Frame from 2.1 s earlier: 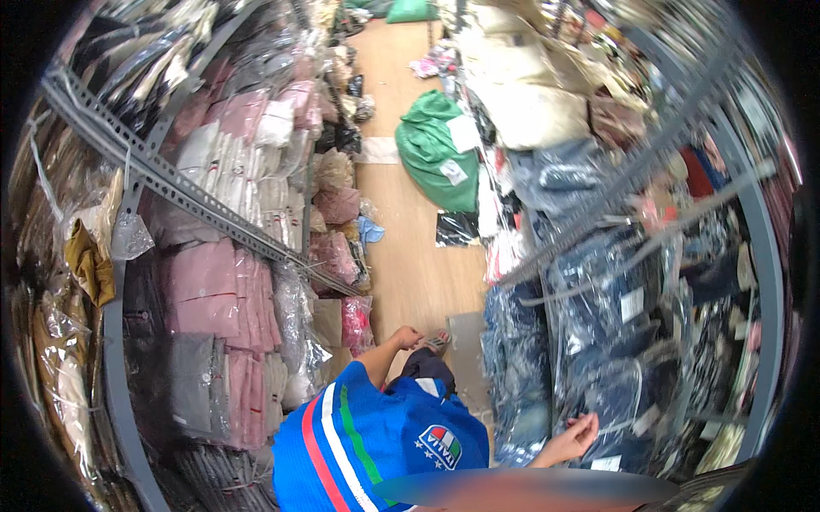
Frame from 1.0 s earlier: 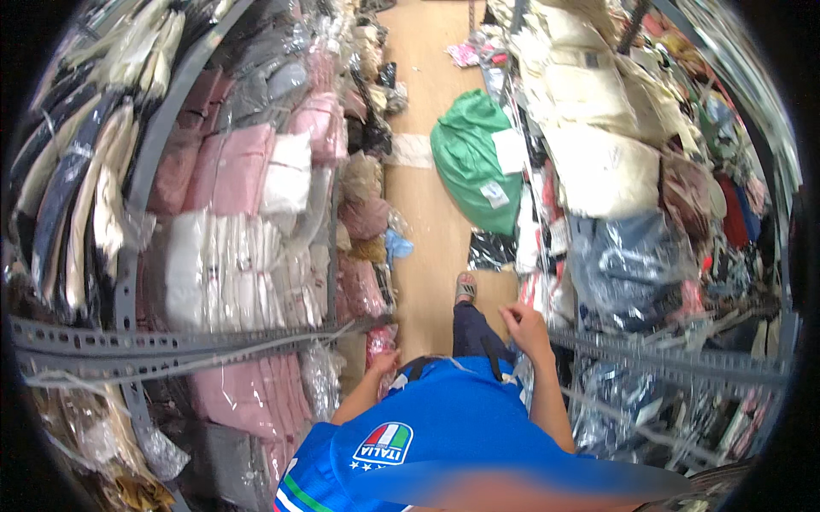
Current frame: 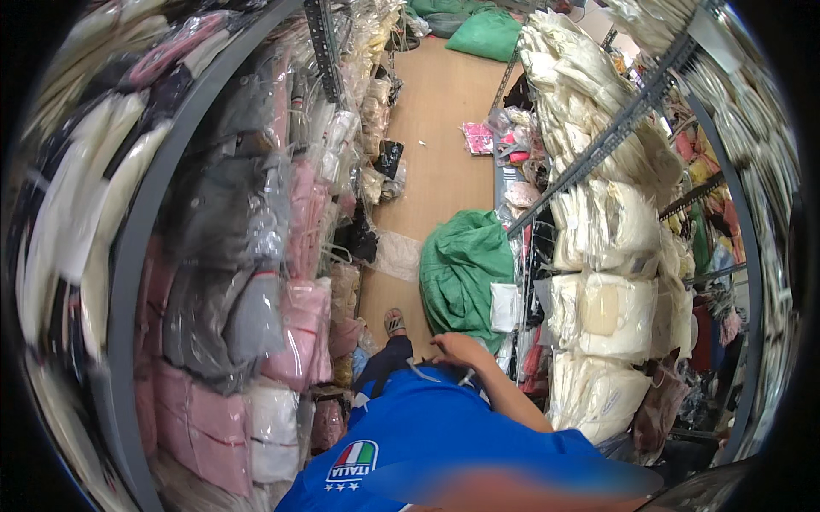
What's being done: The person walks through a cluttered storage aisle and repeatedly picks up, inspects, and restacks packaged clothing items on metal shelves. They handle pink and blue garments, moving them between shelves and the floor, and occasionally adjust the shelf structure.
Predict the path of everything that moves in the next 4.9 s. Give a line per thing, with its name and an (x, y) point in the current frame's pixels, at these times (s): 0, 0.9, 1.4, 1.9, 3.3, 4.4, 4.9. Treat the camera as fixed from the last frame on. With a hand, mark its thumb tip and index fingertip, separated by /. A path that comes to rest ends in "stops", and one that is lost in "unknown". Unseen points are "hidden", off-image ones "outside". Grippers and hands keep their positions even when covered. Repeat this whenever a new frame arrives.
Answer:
left hand: (353, 373)/(356, 381) (358, 231)/(360, 241) (398, 144)/(400, 152) (409, 116)/(409, 124) (411, 74)/(413, 79) (433, 69)/(436, 76) (436, 70)/(439, 76)
right hand: (435, 360)/(434, 341) (387, 176)/(384, 171) (456, 110)/(458, 113) (468, 77)/(469, 78) outside outside outside

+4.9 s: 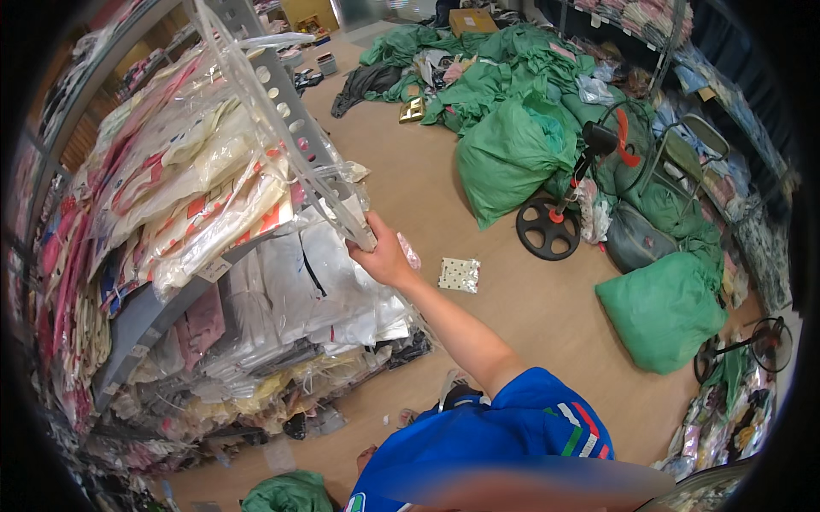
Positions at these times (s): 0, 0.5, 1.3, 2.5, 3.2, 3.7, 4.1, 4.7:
left hand: (373, 438)/(377, 442) (372, 441)/(376, 445) (369, 444)/(373, 447) (371, 451)/(374, 455) (374, 453)/(379, 456) (371, 453)/(376, 455) (385, 441)/(386, 444) (394, 458)/(399, 462)

